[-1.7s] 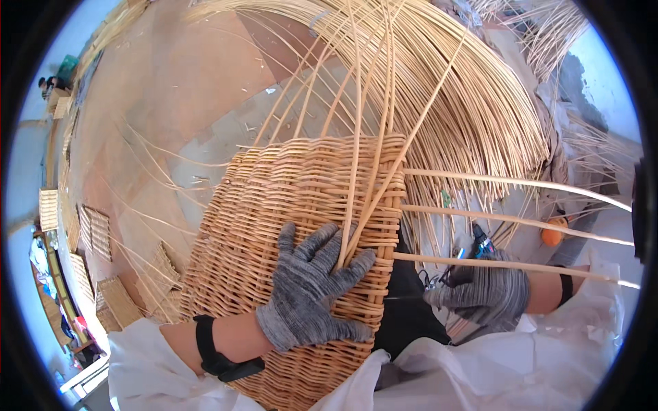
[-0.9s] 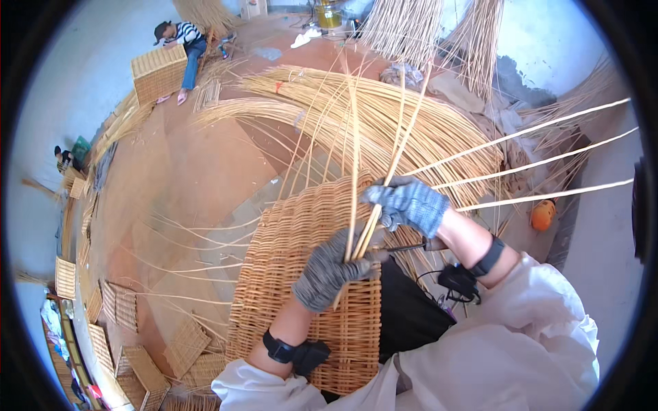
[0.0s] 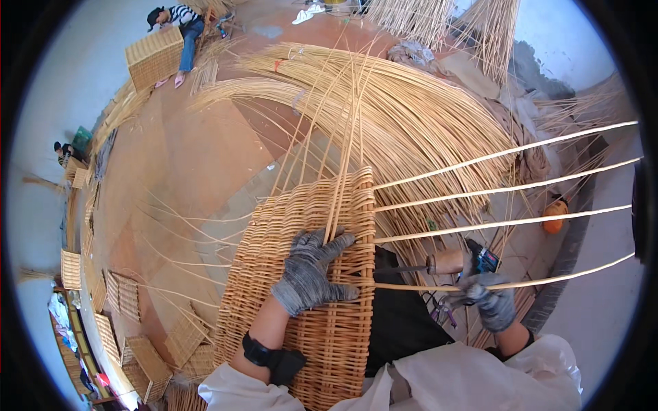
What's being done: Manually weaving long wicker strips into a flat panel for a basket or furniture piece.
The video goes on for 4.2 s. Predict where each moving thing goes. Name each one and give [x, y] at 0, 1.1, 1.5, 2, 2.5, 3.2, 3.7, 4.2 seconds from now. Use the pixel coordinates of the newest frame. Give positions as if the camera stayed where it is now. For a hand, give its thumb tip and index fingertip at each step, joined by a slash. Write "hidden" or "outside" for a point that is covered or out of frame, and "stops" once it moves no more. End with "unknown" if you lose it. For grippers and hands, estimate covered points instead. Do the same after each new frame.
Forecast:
woven wicker panel: [303, 283] [307, 284] [307, 291] [306, 285] [310, 284] [311, 272] [306, 262] [307, 269]
wooden-handled awl: [427, 266] [417, 260] [407, 249] [451, 320] [430, 323] [429, 300] [419, 298] [412, 299]
long wicker strip: [509, 285] [503, 276] [504, 222] [517, 267] [501, 277] [488, 253] [463, 240] [466, 243]
long wicker strip: [344, 149] [352, 161] [347, 156] [345, 152] [360, 177] [361, 178] [351, 182] [348, 185]
long wicker strip: [351, 149] [357, 157] [353, 155] [350, 152] [370, 179] [367, 178] [356, 182] [353, 184]
left hand: [358, 296]/[351, 236] [365, 289]/[355, 229] [367, 273]/[354, 224] [358, 302]/[346, 239] [357, 339]/[354, 269] [369, 338]/[359, 269] [371, 333]/[357, 269] [370, 330]/[355, 266]
right hand: [472, 289]/[466, 287] [422, 277]/[427, 269] [412, 268]/[417, 258] [467, 330]/[451, 320] [440, 341]/[430, 316] [454, 305]/[430, 292] [449, 306]/[428, 297] [414, 289]/[410, 291]

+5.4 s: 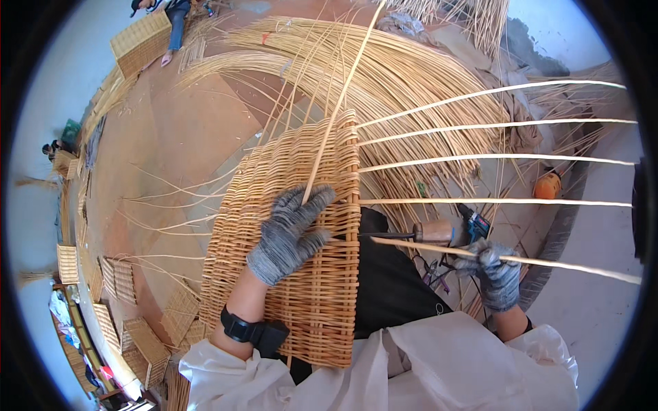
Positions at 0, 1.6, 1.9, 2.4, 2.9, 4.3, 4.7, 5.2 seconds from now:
woven wicker panel: [288, 236] [291, 231] [295, 227] [295, 227] [297, 223] [284, 220] [285, 235] [284, 243]
wooden-handled awl: [415, 234] [426, 285] [415, 285] [418, 284] [414, 280] [400, 247] [399, 237] [415, 244]
long wicker strip: [499, 201] [490, 177] [483, 181] [478, 182] [477, 173] [440, 155] [497, 151] [510, 169]
long wicker strip: [509, 259] [491, 220] [482, 227] [478, 225] [477, 218] [451, 189] [498, 185] [509, 204]
long wicker strip: [339, 103] [364, 125] [359, 136] [355, 138] [353, 137] [348, 130] [343, 126] [519, 253]
left hand: [325, 229]/[325, 183] [338, 289]/[335, 210] [343, 299]/[335, 221] [345, 299]/[334, 222] [349, 295]/[333, 218] [358, 284]/[335, 211] [343, 252]/[325, 199] [345, 289]/[330, 202]
right hand: [474, 257]/[467, 251] [438, 294]/[423, 281] [431, 302]/[420, 275] [435, 301]/[425, 275] [429, 299]/[418, 276] [412, 253]/[403, 249] [399, 246]/[410, 232] [486, 264]/[466, 255]

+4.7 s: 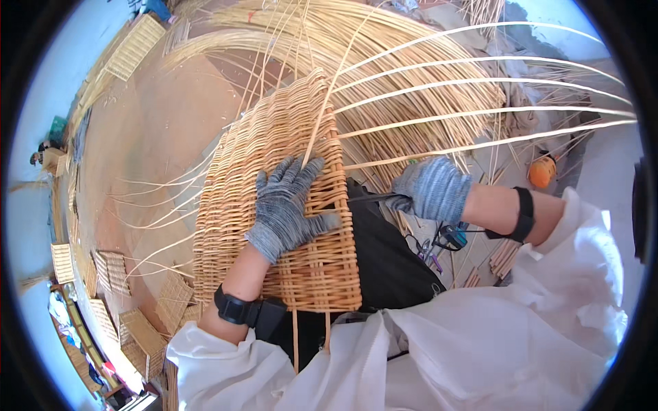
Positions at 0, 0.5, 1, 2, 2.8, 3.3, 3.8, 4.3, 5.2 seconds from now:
woven wicker panel: [276, 200] [275, 202] [273, 206] [276, 211] [275, 192] [273, 191] [273, 192] [274, 193] [276, 181]
wooden-handled awl: [393, 198] [412, 200] [407, 202] [387, 184] [463, 193] [417, 249] [409, 255] [407, 256] [401, 239]
long wicker strip: [488, 111] [503, 123] [463, 124] [492, 112] [492, 113] [447, 93] [452, 99] [459, 106] [417, 92]
long wicker strip: [491, 144] [504, 159] [469, 159] [504, 145] [498, 146] [456, 130] [460, 137] [465, 145] [431, 125]
long wicker strip: [332, 87] [518, 210] [484, 208] [496, 133] [507, 199] [461, 175] [465, 183] [469, 193] [443, 166]
left hand: [336, 215]/[315, 162] [340, 250]/[321, 159] [339, 247]/[316, 178] [348, 240]/[331, 168] [344, 234]/[319, 165] [339, 273]/[316, 191] unknown
right hand: [393, 207]/[404, 193] [486, 221]/[463, 213] [443, 211]/[434, 191] [411, 191]/[408, 182] [464, 199]/[453, 186] [434, 267]/[411, 235] [432, 273]/[410, 246] [437, 276]/[413, 248] unknown

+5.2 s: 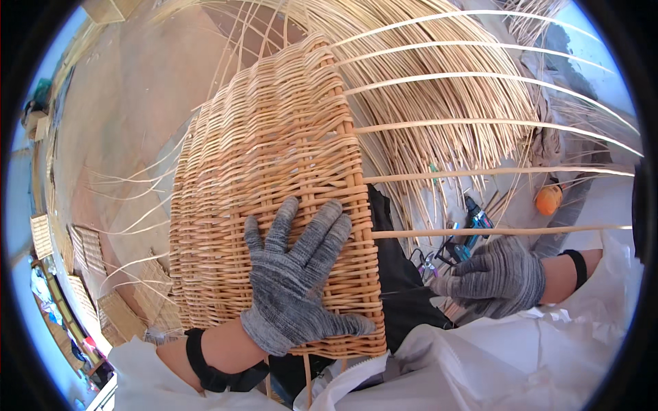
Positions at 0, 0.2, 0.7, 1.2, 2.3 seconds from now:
woven wicker panel: [276, 200] [268, 203] [274, 214] [281, 216] [255, 225]
wooden-handled awl: [432, 302] [430, 296] [418, 289] [429, 275] [429, 274]
long wicker strip: [499, 121] [493, 116] [528, 146] [527, 126] [581, 123]
long wicker strip: [504, 172] [497, 169] [523, 194] [522, 174] [579, 162]
long wicker strip: [504, 231] [501, 231] [512, 248] [513, 230] [572, 202]
left hand: [368, 329]/[342, 222] [364, 334]/[337, 226] [357, 330]/[336, 224] [350, 315]/[323, 215] [344, 295]/[324, 215]

